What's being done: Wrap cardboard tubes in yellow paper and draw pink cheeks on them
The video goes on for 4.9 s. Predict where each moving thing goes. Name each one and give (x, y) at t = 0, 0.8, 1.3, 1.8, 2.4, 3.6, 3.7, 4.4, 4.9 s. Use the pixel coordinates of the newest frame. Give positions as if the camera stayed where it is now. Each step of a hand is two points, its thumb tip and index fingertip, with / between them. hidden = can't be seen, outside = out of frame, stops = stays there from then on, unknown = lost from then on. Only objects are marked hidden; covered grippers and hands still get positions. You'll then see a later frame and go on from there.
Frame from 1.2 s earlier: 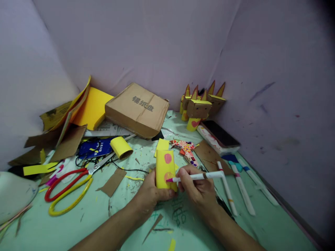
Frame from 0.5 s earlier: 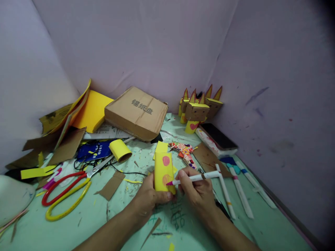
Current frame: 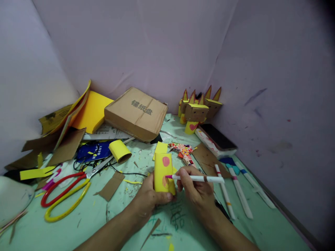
white marker with pink tip: (195, 178) (195, 178) (195, 178) (196, 177) (195, 177) (195, 175) (191, 173) (203, 172) (205, 172)
left hand: (175, 198)/(173, 175) (174, 198)/(173, 176) (174, 198)/(173, 177) (173, 199)/(172, 177) (174, 199)/(173, 174) (175, 195)/(170, 174) (175, 192)/(167, 171) (175, 198)/(171, 176) (175, 198)/(172, 177)
right hand: (180, 172)/(175, 180) (181, 170)/(177, 181) (181, 170)/(177, 182) (182, 170)/(178, 183) (182, 170)/(177, 180) (183, 169)/(181, 181) (184, 168)/(181, 181) (190, 163)/(185, 176) (194, 162)/(187, 177)

